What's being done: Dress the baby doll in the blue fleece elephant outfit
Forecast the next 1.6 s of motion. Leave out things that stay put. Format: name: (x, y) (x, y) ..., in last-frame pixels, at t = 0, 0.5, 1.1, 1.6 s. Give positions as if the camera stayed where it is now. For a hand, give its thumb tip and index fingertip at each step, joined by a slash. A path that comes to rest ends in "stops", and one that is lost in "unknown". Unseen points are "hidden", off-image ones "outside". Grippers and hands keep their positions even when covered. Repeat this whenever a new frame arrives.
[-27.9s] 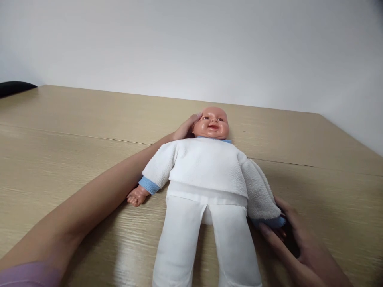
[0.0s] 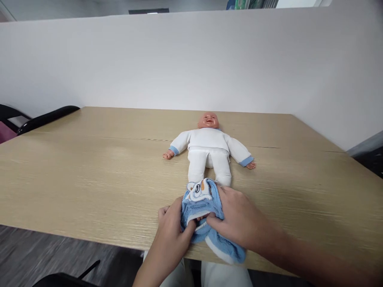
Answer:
blue fleece elephant outfit: (206, 215) (208, 199) (218, 189) (222, 193)
left hand: (192, 216)/(196, 204) (192, 198)/(191, 189) (198, 185)/(196, 178) (218, 172)/(215, 160)
right hand: (212, 211)/(207, 201) (214, 202)/(212, 193) (226, 183)/(220, 169) (236, 186)/(224, 177)

